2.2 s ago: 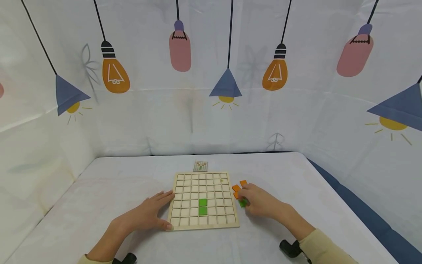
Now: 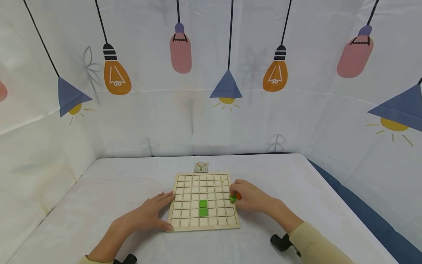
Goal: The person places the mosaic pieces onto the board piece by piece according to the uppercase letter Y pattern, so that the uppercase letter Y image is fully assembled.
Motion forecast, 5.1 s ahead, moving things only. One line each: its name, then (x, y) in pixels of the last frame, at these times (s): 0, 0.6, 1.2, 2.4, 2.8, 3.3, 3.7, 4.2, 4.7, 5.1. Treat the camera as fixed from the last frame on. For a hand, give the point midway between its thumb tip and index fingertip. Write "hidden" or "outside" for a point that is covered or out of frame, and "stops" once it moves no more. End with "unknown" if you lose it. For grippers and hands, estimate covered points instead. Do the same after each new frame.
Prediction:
green square mosaic tile: (233, 199) (230, 197) (224, 197) (213, 197) (209, 197) (206, 196) stops
right hand: (236, 203) (233, 203) (228, 201) (215, 200) (212, 200) (208, 199) (205, 200) stops

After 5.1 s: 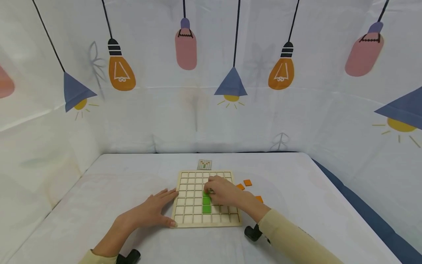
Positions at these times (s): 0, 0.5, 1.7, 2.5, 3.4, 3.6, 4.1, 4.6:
right hand: (207, 197) (209, 198) (214, 199) (222, 198) (233, 192) (235, 191) (239, 190) (241, 190)

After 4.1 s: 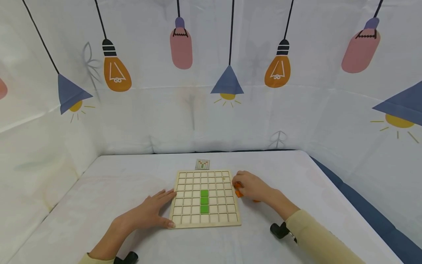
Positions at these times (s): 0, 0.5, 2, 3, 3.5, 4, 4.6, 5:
orange square mosaic tile: (237, 186) (238, 186) (238, 186) (236, 185) (231, 183) (228, 181) (221, 180) (218, 180)
right hand: (237, 190) (239, 190) (239, 191) (238, 190) (233, 187) (229, 186) (221, 184) (218, 184)

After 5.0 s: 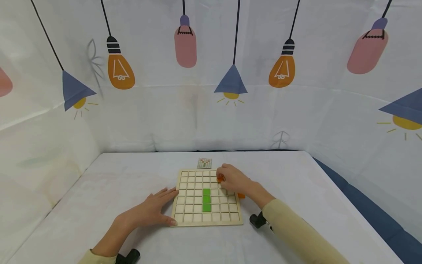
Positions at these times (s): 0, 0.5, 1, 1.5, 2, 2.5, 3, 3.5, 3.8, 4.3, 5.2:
orange square mosaic tile: (220, 179) (216, 177) (212, 178) (207, 179) (205, 178) (205, 177) (204, 177) (199, 177) (196, 177) (193, 177) (190, 178)
right hand: (220, 184) (216, 182) (212, 182) (207, 183) (205, 182) (205, 183) (205, 182) (199, 182) (195, 182) (192, 183) (190, 183)

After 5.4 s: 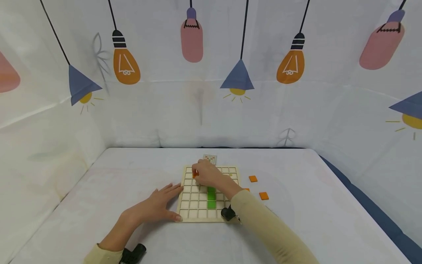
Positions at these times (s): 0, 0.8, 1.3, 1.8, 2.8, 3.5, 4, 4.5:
right hand: (195, 179) (196, 179) (197, 181) (201, 181) (213, 184) (226, 180) (237, 178) (244, 178)

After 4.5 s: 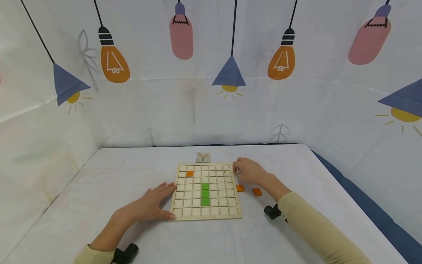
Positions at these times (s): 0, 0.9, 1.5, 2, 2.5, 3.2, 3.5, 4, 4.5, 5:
orange square mosaic tile: (246, 175) (246, 175) (246, 174) (247, 174) (245, 174) (240, 173) (238, 173) (230, 172) (222, 173) (215, 172)
right hand: (238, 175) (246, 177) (248, 178) (248, 178) (247, 179) (240, 178) (238, 178) (231, 177) (223, 179) (214, 177)

